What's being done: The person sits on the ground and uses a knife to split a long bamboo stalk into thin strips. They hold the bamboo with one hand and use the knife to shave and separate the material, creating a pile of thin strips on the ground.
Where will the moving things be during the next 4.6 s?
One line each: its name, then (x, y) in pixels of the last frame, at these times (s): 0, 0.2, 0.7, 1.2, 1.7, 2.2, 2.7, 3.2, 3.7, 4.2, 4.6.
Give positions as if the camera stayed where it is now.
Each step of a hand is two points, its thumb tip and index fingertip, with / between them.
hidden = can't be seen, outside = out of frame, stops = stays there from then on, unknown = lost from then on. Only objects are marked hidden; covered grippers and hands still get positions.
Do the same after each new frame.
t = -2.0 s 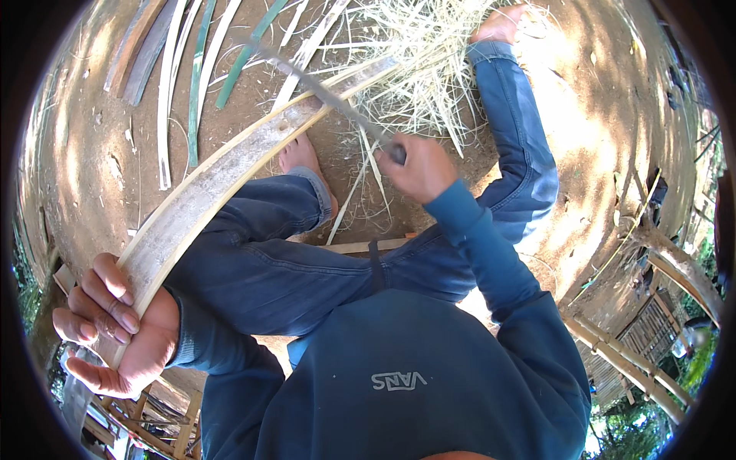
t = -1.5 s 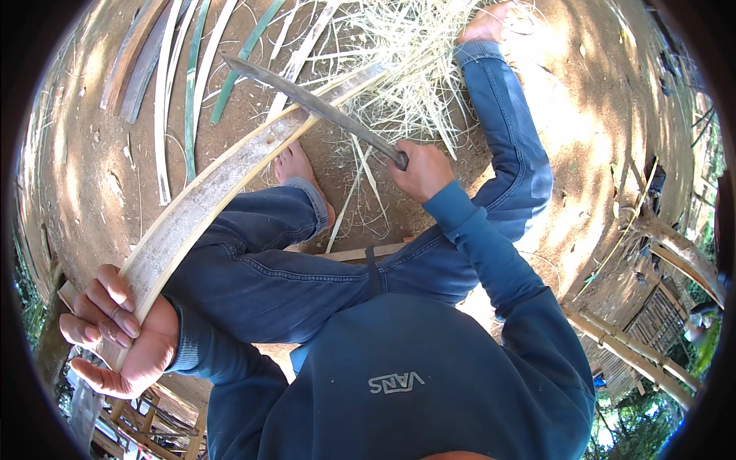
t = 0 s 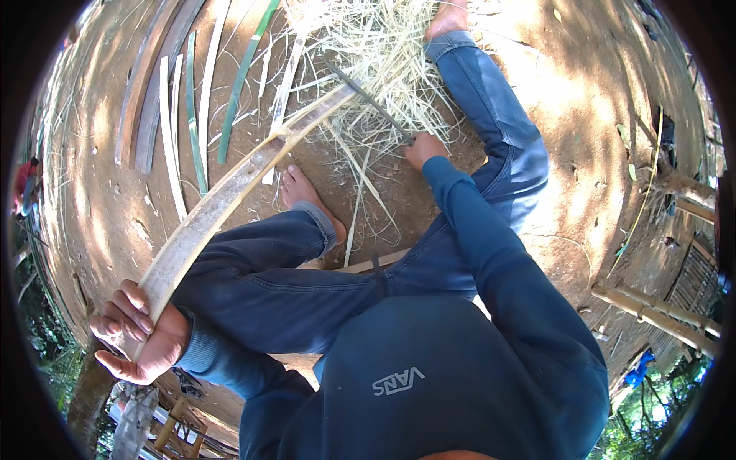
wide bamboo slat: (230, 190) (231, 192) (197, 227) (140, 129) (367, 61) (360, 75) (260, 46) (156, 37) (150, 45) (116, 85) (128, 143)
machete with wooden handle: (375, 106) (379, 113) (381, 108) (398, 123) (398, 123) (398, 123) (388, 102) (379, 114) (380, 129) (362, 96) (268, 130)
right hand: (406, 149)/(413, 145) (410, 156)/(416, 153) (406, 145)/(419, 131) (330, 199)/(334, 172) (374, 148)/(372, 149) (368, 127)/(357, 138) (419, 126)/(426, 123) (414, 162)/(426, 143) (390, 184)/(394, 182) (386, 212)/(393, 199) (353, 253)/(365, 236)

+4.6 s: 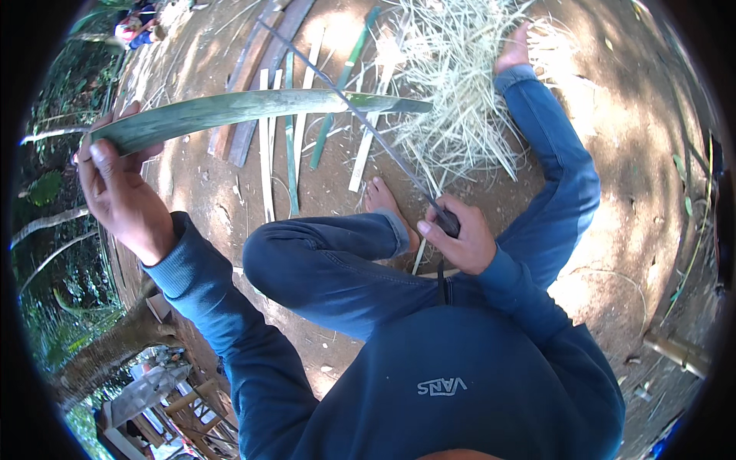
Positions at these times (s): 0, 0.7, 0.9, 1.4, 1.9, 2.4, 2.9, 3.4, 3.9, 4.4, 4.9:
wide bamboo slat: (270, 103) (298, 143) (297, 142) (308, 134) (300, 109) (303, 86) (309, 86) (314, 95) (309, 99) (309, 100) (306, 108)
machete with wooden handle: (368, 127) (362, 150) (360, 156) (424, 140) (454, 150) (444, 145) (377, 111) (448, 137) (375, 130) (438, 133) (456, 133)
left hand: (101, 141)/(115, 114) (142, 204)/(140, 174) (139, 204)/(139, 174) (131, 190)/(135, 166) (149, 124)/(138, 110) (162, 83)/(154, 89) (166, 75)/(166, 89) (161, 96)/(162, 97) (161, 105)/(167, 96) (163, 111)/(173, 98) (124, 159)/(147, 123)
right hand: (422, 230)/(434, 222) (422, 219)/(437, 220) (429, 218)/(440, 221) (455, 193)/(460, 195) (467, 183)/(473, 186) (451, 180)/(459, 180) (418, 190)/(425, 187) (458, 179)/(464, 184) (416, 194)/(424, 191) (451, 181)/(456, 184) (464, 176)/(477, 167)

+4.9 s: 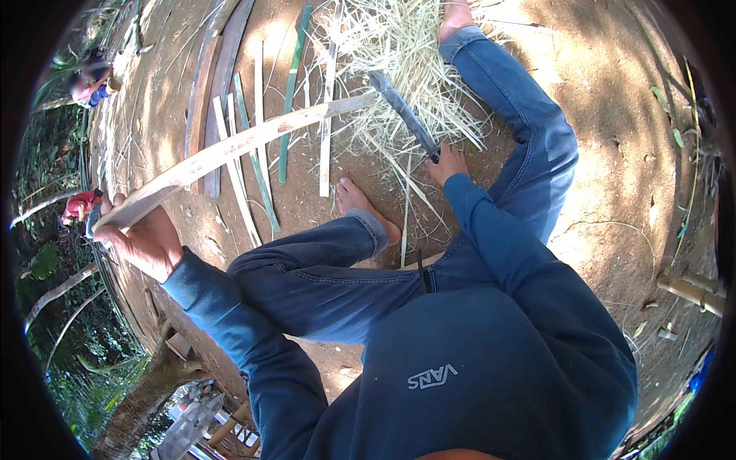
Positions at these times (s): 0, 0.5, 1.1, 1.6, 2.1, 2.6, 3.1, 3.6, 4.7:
wide bamboo slat: (238, 144) (192, 194) (400, 107) (373, 117) (241, 85) (221, 124) (223, 142) (230, 174) (239, 181)
machete with wooden handle: (407, 117) (419, 135) (419, 135) (419, 135) (409, 118) (408, 148) (366, 130) (261, 193) (291, 167)
right hand: (429, 158)/(441, 146) (371, 176)/(367, 155) (396, 152)/(394, 159) (386, 122)/(358, 139) (437, 168)/(449, 144) (419, 179)/(419, 186) (397, 224)/(404, 212) (356, 227)/(361, 211) (373, 203)/(380, 198)

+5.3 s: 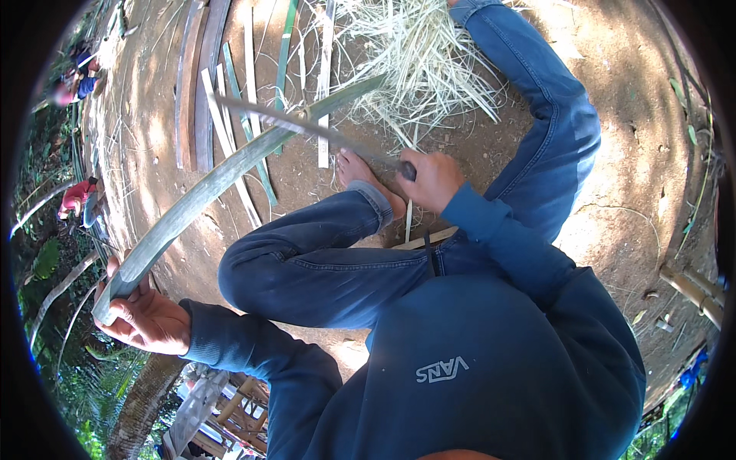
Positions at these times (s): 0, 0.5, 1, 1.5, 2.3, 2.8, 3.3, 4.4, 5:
wide bamboo slat: (230, 169) (237, 162) (239, 158) (240, 164) (240, 161) (239, 163) (236, 167) (236, 167) (237, 154)
machete with wooden handle: (316, 130) (329, 126) (364, 110) (310, 138) (347, 115) (378, 103) (338, 117) (354, 118) (407, 113)
left hand: (111, 309)/(99, 288) (110, 307)/(98, 287) (109, 301)/(97, 285) (114, 306)/(102, 290) (113, 314)/(102, 293) (111, 311)/(100, 290) (119, 308)/(105, 289) (120, 317)/(105, 296) (109, 273)/(93, 262)
right hand: (401, 173)/(407, 166) (411, 169)/(418, 166) (430, 155)/(434, 152) (400, 172)/(406, 165) (417, 160)/(423, 159) (434, 148)/(436, 142) (411, 162)/(418, 156) (425, 159)/(429, 153) (438, 143)/(443, 139)

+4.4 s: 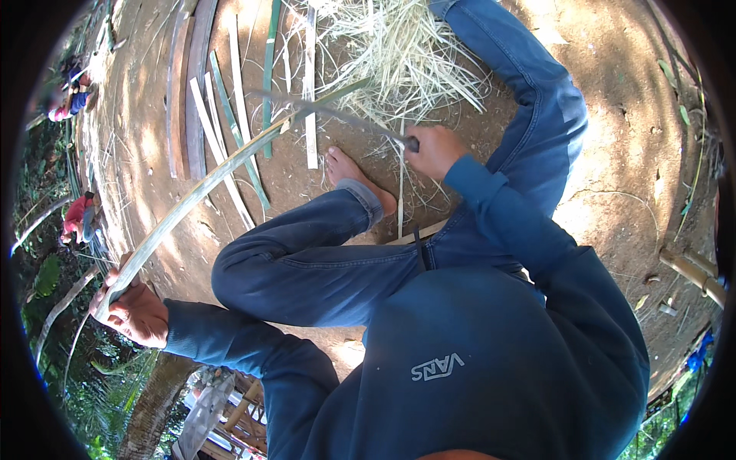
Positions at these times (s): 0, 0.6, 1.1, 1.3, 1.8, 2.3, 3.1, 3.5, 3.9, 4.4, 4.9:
wide bamboo slat: (222, 170) (222, 157) (221, 166) (221, 161) (218, 168) (224, 157) (228, 153) (230, 157) stops
machete with wooden handle: (337, 115) (390, 108) (390, 112) (401, 110) (399, 108) (409, 100) (401, 92) (355, 103) (392, 112) (401, 96) (390, 111)
left hand: (117, 321)/(102, 302) (105, 279)/(89, 269) (111, 301)/(91, 291) (111, 302)/(92, 291) (117, 305)/(98, 294) (116, 286)/(100, 273) (123, 279)/(106, 273) (116, 295)/(100, 287) (116, 292)/(100, 283) (124, 286)/(108, 276) (128, 292)/(112, 284)
right hand: (409, 151)/(413, 145) (423, 135)/(428, 131) (421, 136)/(425, 133) (426, 132)/(429, 129) (433, 130)/(437, 125) (436, 129)/(439, 125) (433, 131)/(439, 127) (404, 146)/(407, 143) (419, 136)/(424, 132) (429, 135)/(434, 132) (419, 143)/(422, 139)

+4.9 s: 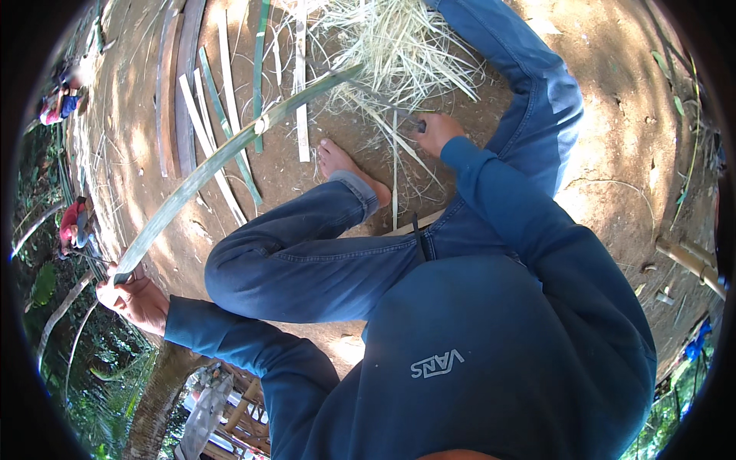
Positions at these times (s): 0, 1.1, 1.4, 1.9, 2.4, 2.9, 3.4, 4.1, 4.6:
wide bamboo slat: (221, 156) (220, 151) (211, 144) (203, 141) (209, 139) (209, 140) (210, 142) (210, 147) (214, 148)
machete with wooden handle: (382, 102) (383, 110) (388, 96) (348, 101) (320, 110) (372, 100) (310, 121) (383, 100) (309, 109)
left hand: (121, 297)/(105, 289) (113, 290)/(99, 281) (108, 261)/(84, 254) (93, 257)/(91, 265) (91, 262)/(91, 273) (96, 259)/(96, 271) (98, 263)/(99, 277) (102, 263)/(104, 278) (102, 255)/(107, 277)
right hand: (412, 133)/(415, 130) (413, 133)/(416, 129) (421, 131)/(427, 128) (399, 140)/(403, 134) (396, 144)/(400, 138) (406, 131)/(411, 128) (384, 151)/(389, 144) (412, 127)/(417, 121) (375, 147)/(380, 141)

